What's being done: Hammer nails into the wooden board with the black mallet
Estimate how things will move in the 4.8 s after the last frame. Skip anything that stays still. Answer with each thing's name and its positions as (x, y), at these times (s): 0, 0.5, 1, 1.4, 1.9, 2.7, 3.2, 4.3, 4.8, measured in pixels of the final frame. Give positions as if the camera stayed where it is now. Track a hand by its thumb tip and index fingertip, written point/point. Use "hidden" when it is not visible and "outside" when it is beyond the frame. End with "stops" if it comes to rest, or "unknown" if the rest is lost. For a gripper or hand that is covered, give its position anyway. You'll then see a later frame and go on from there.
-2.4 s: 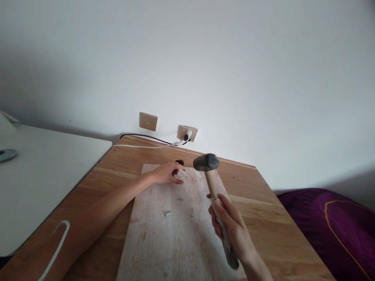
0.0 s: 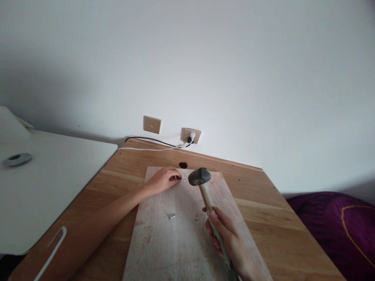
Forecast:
black mallet with wooden handle: (211, 212) (205, 208) (197, 206) (206, 207) (199, 207) (201, 206) (214, 197) (200, 205) (214, 198)
left hand: (180, 181)/(180, 181) (179, 180)/(178, 180) (179, 185)/(180, 174) (179, 180)/(179, 181) (180, 184)/(180, 175) (180, 185)/(179, 175) (179, 185)/(181, 171) (181, 188)/(182, 172) (179, 183)/(183, 175)
right hand: (209, 211)/(204, 213) (204, 207)/(200, 207) (194, 204)/(192, 209) (202, 204)/(198, 204) (196, 205)/(194, 209) (197, 201)/(195, 208) (212, 197)/(205, 194) (197, 204)/(193, 207) (212, 199)/(204, 196)

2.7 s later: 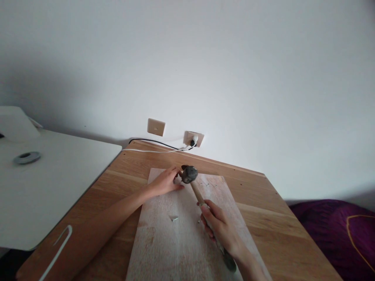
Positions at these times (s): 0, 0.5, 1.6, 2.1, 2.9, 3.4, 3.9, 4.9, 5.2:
black mallet with wooden handle: (203, 208) (217, 200) (202, 208) (217, 201) (215, 204) (210, 207) (206, 201) (225, 217) (218, 215)
small metal nail: (199, 221) (199, 221) (199, 221) (199, 221) (199, 221) (199, 221) (199, 221) (178, 179) (174, 179)
left hand: (182, 186)/(182, 177) (181, 187)/(184, 173) (183, 190)/(185, 174) (182, 184)/(185, 177) (181, 185)/(185, 177) (183, 183)/(181, 180) (185, 191)/(185, 171) (179, 181)/(184, 179) (174, 179)/(176, 180)
right hand: (200, 203)/(198, 210) (215, 199)/(207, 196) (200, 206)/(196, 209) (216, 201)/(207, 199) (214, 203)/(206, 200) (208, 207)/(202, 208) (204, 202)/(198, 201) (225, 214)/(216, 211) (218, 212)/(210, 211)

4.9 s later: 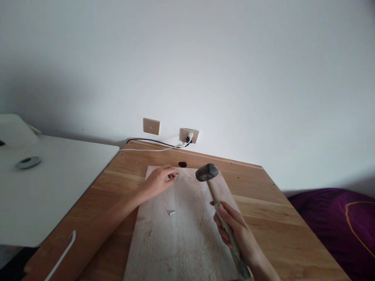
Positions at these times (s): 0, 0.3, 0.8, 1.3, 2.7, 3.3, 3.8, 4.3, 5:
black mallet with wooden handle: (219, 209) (212, 208) (209, 208) (197, 197) (200, 195) (193, 195) (210, 197) (202, 201) (208, 208)
shiny metal nail: (171, 212) (171, 212) (171, 212) (171, 212) (171, 212) (171, 212) (171, 212) (171, 212) (162, 176)
left hand: (175, 178)/(180, 176) (171, 177)/(173, 177) (173, 179)/(176, 178) (171, 178)/(173, 178) (173, 181)/(172, 176) (173, 184)/(174, 170) (173, 180)/(174, 176) (168, 186)/(168, 174) (158, 177)/(165, 176)
right hand: (218, 206)/(211, 204) (211, 205)/(205, 204) (207, 204)/(202, 205) (195, 195)/(191, 196) (196, 195)/(193, 196) (190, 196)/(189, 200) (206, 195)/(202, 192) (198, 199)/(194, 198) (206, 206)/(200, 203)

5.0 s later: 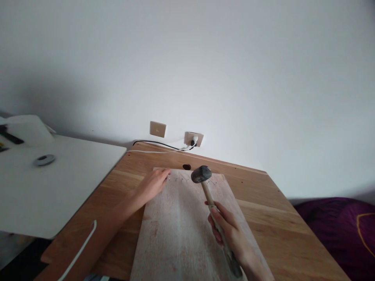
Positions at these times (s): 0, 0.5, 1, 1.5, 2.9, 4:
black mallet with wooden handle: (213, 210) (214, 211) (213, 212) (198, 205) (187, 202) (211, 195)
left hand: (164, 178)/(170, 177) (163, 179)/(170, 183) (170, 179)/(175, 178) (170, 181)/(171, 178) (172, 184)/(171, 171) (171, 178)/(170, 178)
right hand: (211, 207)/(205, 205) (211, 209)/(206, 205) (210, 209)/(204, 207) (195, 202)/(190, 203) (183, 201)/(184, 207) (209, 192)/(201, 189)

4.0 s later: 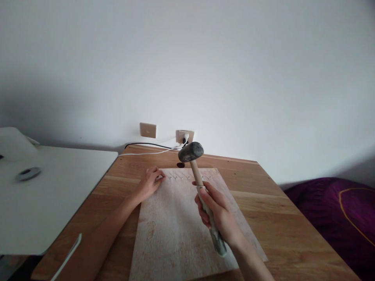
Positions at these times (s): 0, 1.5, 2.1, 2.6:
black mallet with wooden handle: (202, 190) (232, 207) (251, 198) (263, 204)
pale wooden board: (185, 209) (206, 192) (221, 184) (238, 192)
left hand: (165, 177)/(164, 178) (177, 235)/(186, 213) (206, 220)/(209, 201) (225, 233)/(227, 211)
right hand: (199, 187)/(193, 185) (231, 204)/(227, 209) (250, 196)/(245, 197) (263, 202)/(257, 203)

